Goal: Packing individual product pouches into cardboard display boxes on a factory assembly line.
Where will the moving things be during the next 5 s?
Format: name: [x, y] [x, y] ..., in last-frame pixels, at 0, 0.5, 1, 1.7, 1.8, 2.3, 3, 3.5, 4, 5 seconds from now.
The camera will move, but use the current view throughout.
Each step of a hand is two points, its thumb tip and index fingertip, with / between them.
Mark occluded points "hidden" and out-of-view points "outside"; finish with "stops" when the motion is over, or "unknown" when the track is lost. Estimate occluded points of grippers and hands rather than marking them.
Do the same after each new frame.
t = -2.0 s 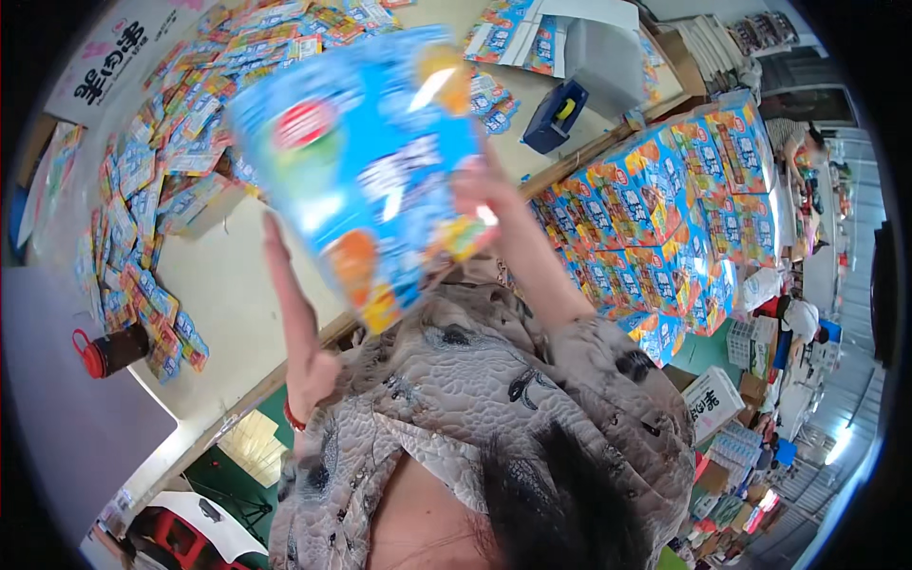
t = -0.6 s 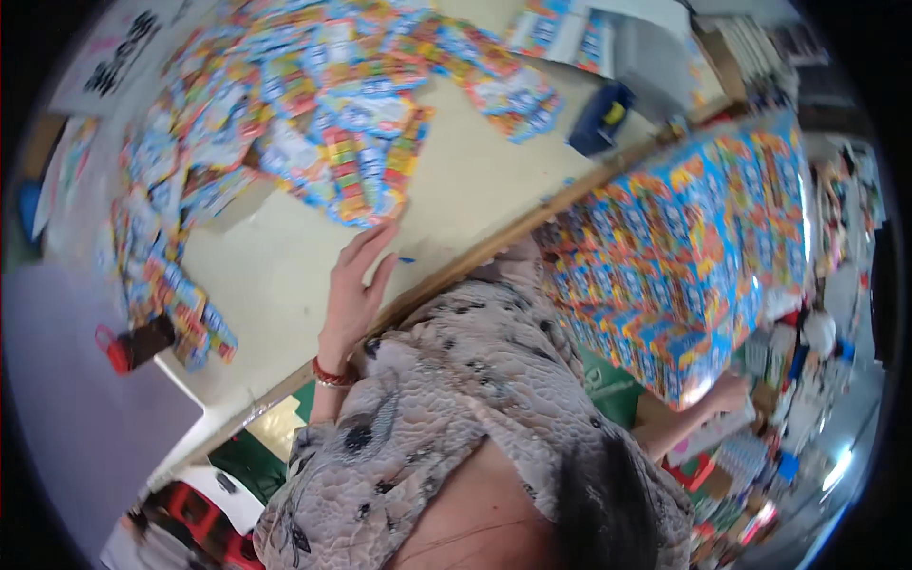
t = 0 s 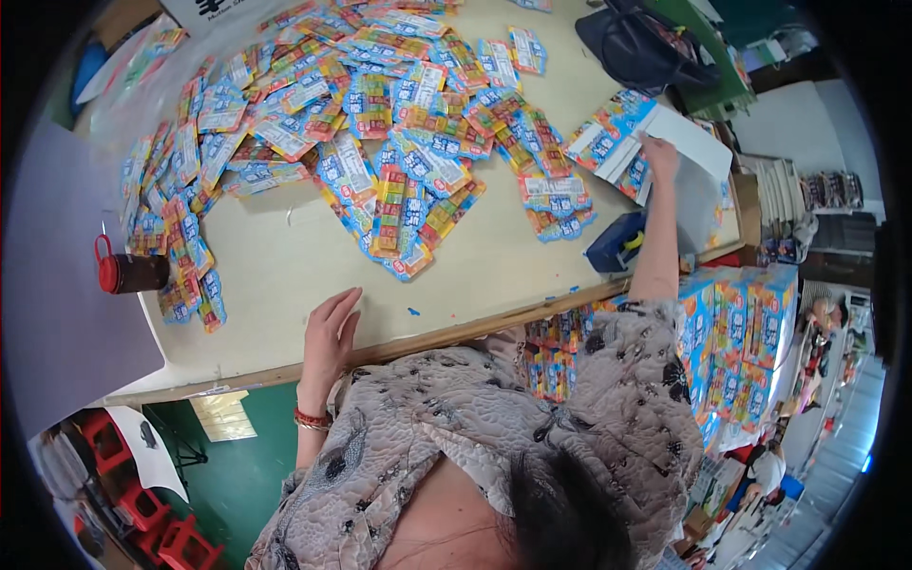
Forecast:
cardboard display box with white interior: [634, 142] [614, 158] [352, 220] [311, 246] [309, 248] [294, 251] [258, 255] [241, 244] stops
clear plastic tray insert: hidden hidden hidden hidden hidden hidden [677, 211] [679, 203] [681, 204] [299, 294]
left hand: [355, 315]/[360, 289] [383, 271]/[367, 228] [341, 226]/[308, 198] [290, 291]/[293, 256] [299, 289]/[294, 261] [307, 283]/[290, 263] [320, 296]/[278, 267] [278, 283]/[260, 268] [273, 291]/[267, 280] [283, 289]/[188, 274]
right hand: [638, 131]/[649, 137] [568, 134]/[577, 144] [394, 215]/[403, 191] [370, 220]/[344, 203] [363, 225]/[332, 212] [306, 224]/[289, 223] [563, 151]/[565, 139] [677, 223]/[681, 218] [683, 223]/[683, 221] [456, 182]/[415, 182]

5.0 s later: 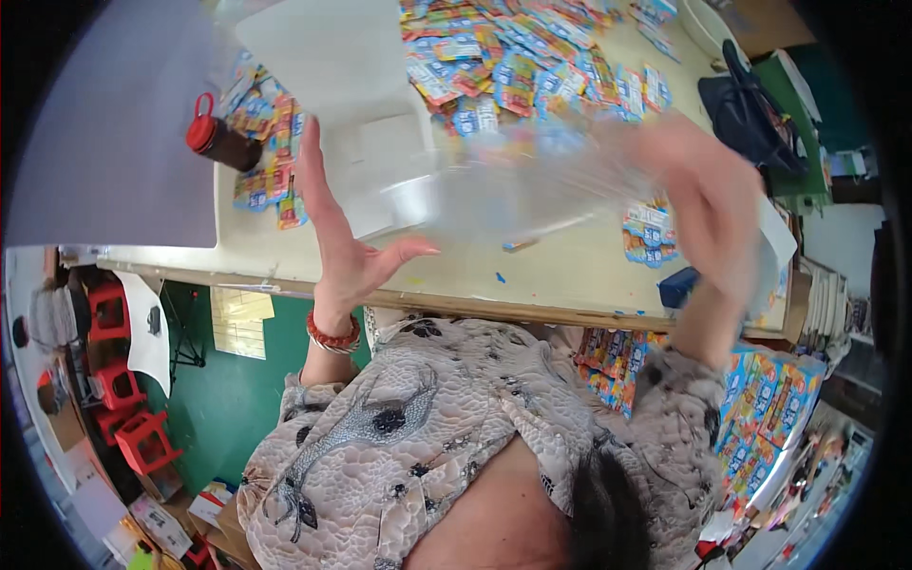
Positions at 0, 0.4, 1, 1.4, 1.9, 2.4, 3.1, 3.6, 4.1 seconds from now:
clear plastic tray insert: [520, 182] [399, 157] [382, 156] [367, 166] stops
stack of colorful candy pouches: hidden hidden hidden [626, 130] [652, 116] [584, 131] [607, 173] [556, 241] [530, 264]
left hand: [421, 194]/[334, 129] [367, 165]/[339, 135] [390, 200]/[389, 181] [537, 208]/[533, 171] [584, 148]/[573, 109] [560, 148]/[553, 144] [576, 177]/[581, 155] [527, 239]/[523, 231] [505, 283]/[513, 226]
right hand: [665, 165]/[638, 147] [402, 77]/[378, 67] [455, 118]/[444, 101] [628, 144]/[637, 103] [652, 131]/[664, 123] [585, 141]/[585, 140] [632, 220]/[637, 175] [618, 211]/[632, 195] [553, 210]/[560, 181]

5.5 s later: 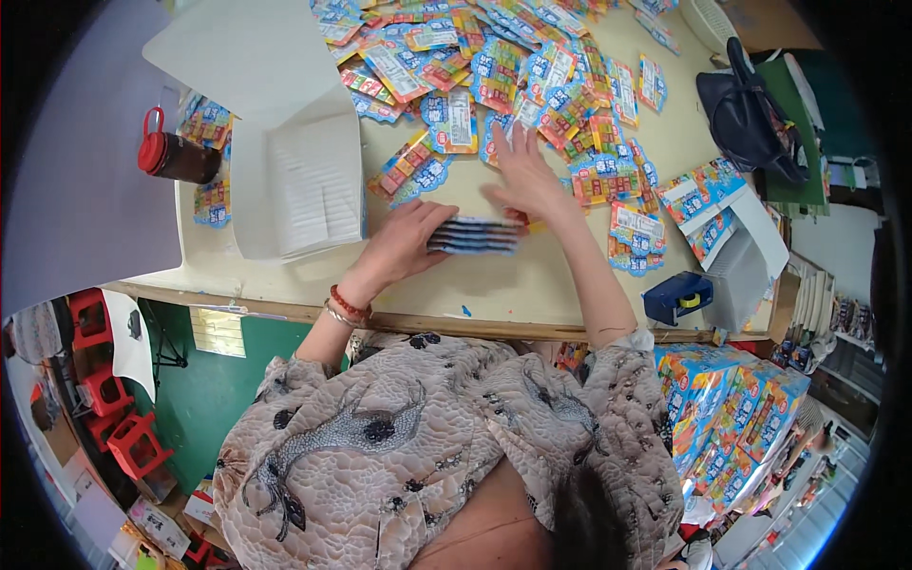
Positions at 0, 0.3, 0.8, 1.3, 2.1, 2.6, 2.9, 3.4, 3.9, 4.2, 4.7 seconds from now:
stack of colorful candy pouches: [473, 237] [472, 225] [480, 229] [472, 222] [472, 225] [477, 242] [479, 232] [473, 257] [474, 263] [474, 258] [475, 245]
left hand: [437, 257]/[454, 212] [446, 246]/[449, 204] [443, 253]/[464, 207] [441, 252]/[463, 205] [445, 252]/[466, 184] [444, 268]/[461, 207] [451, 258]/[462, 189] [443, 282]/[465, 223] [443, 287]/[463, 224] [441, 291]/[467, 218] [439, 286]/[450, 204]
right hand: [504, 168]/[498, 124] [531, 191]/[525, 161] [451, 148]/[452, 105] [479, 156]/[493, 111] [562, 145]/[542, 115] [572, 146]/[571, 111] [507, 210]/[515, 198] [509, 100]/[477, 82] [500, 213]/[503, 198] [555, 205]/[563, 172] [522, 197]/[517, 192]

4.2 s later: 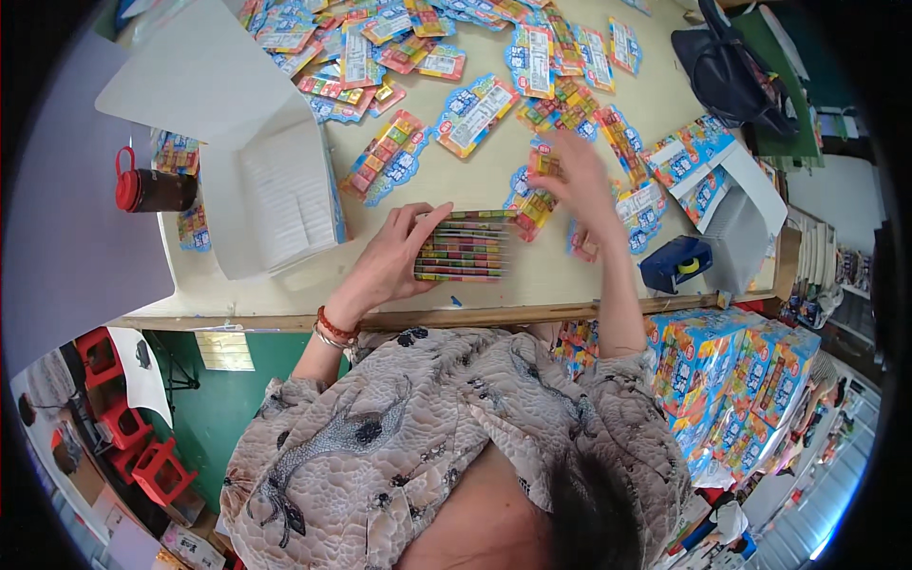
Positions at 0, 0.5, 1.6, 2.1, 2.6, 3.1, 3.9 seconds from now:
stack of colorful candy pouches: [462, 245] [461, 233] [455, 235] [452, 234] [457, 242] [409, 244] [311, 215]
left hand: [433, 282]/[449, 206] [430, 277]/[430, 194] [438, 276]/[395, 181] [438, 277]/[398, 180] [441, 277]/[422, 190] [371, 280]/[362, 201] [298, 251]/[275, 176]
right hand: [541, 183]/[546, 148] [504, 178]/[499, 174] [520, 233]/[513, 187] [501, 235]/[503, 198] [489, 282]/[506, 200] [453, 271]/[458, 195] [363, 235]/[339, 163]

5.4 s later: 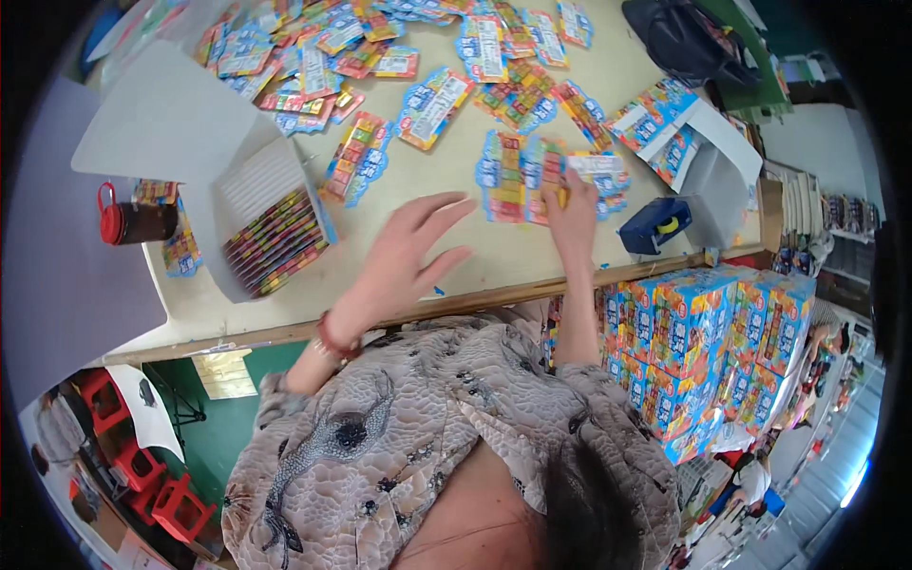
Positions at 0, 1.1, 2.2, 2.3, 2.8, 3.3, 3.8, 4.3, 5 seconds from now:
stack of colorful candy pouches: [516, 177] [482, 162] [524, 171] [529, 181] [493, 212] [480, 187] [452, 207] [460, 229] [472, 224]
colorful candy pouch: [598, 178] [566, 151] [567, 167] [567, 167] [562, 161] [546, 142] hidden hidden hidden
left hand: [460, 255]/[463, 193] [474, 201]/[433, 135] [504, 208]/[503, 164] [502, 212]/[508, 173] [469, 233]/[464, 175] [452, 226]/[451, 196] [434, 232]/[410, 185] [438, 248]/[426, 210] [454, 253]/[448, 190]
right hand: [553, 190]/[583, 167] [588, 172]/[591, 153] [612, 155]/[614, 146] [604, 152]/[604, 144] [547, 158]/[556, 146] [539, 169]/[544, 149] [512, 83]/[535, 58] [509, 153]/[534, 126] [549, 121]/[563, 101]

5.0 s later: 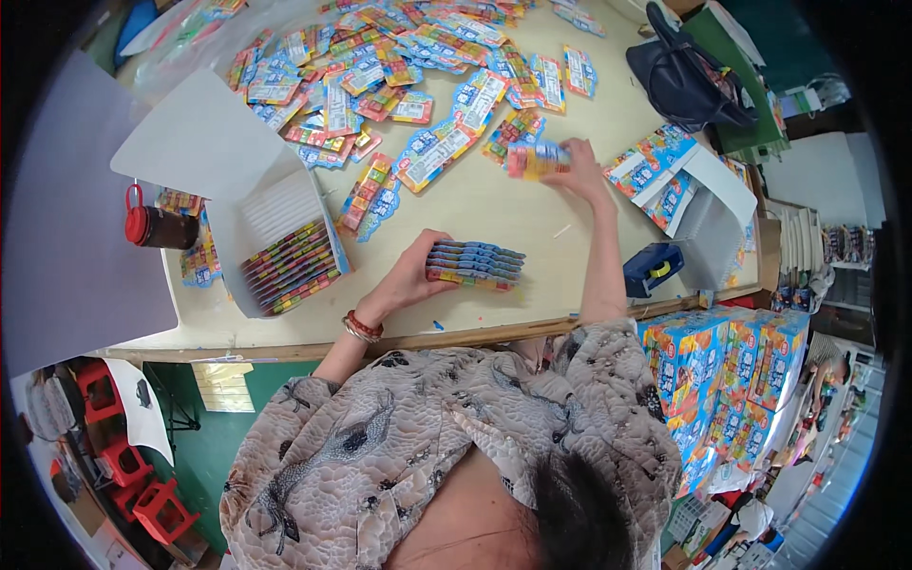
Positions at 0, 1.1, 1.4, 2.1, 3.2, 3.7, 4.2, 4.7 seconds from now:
stack of colorful candy pouches: [475, 265] [434, 214] [437, 236] [448, 252] [454, 275] stops
colorful candy pouch: [513, 133] [513, 133] [513, 133] [513, 133] [513, 133] [513, 133] [513, 133] [434, 202]
colorful candy pouch: hidden hidden hidden hidden [523, 179] [527, 167] [537, 207] [520, 216]
left hand: [456, 291]/[454, 232] [412, 263]/[386, 213] [436, 272]/[403, 219] [439, 279]/[421, 218] [442, 306]/[425, 247] [440, 301]/[417, 227] [437, 305]/[425, 230] [436, 307]/[425, 235]
right hand: [550, 169]/[564, 150] [486, 153]/[468, 152] [468, 116]/[480, 93] [512, 106]/[530, 82] [529, 143]/[526, 127] [496, 185]/[515, 164] [560, 229]/[585, 208] [551, 226]/[547, 213]

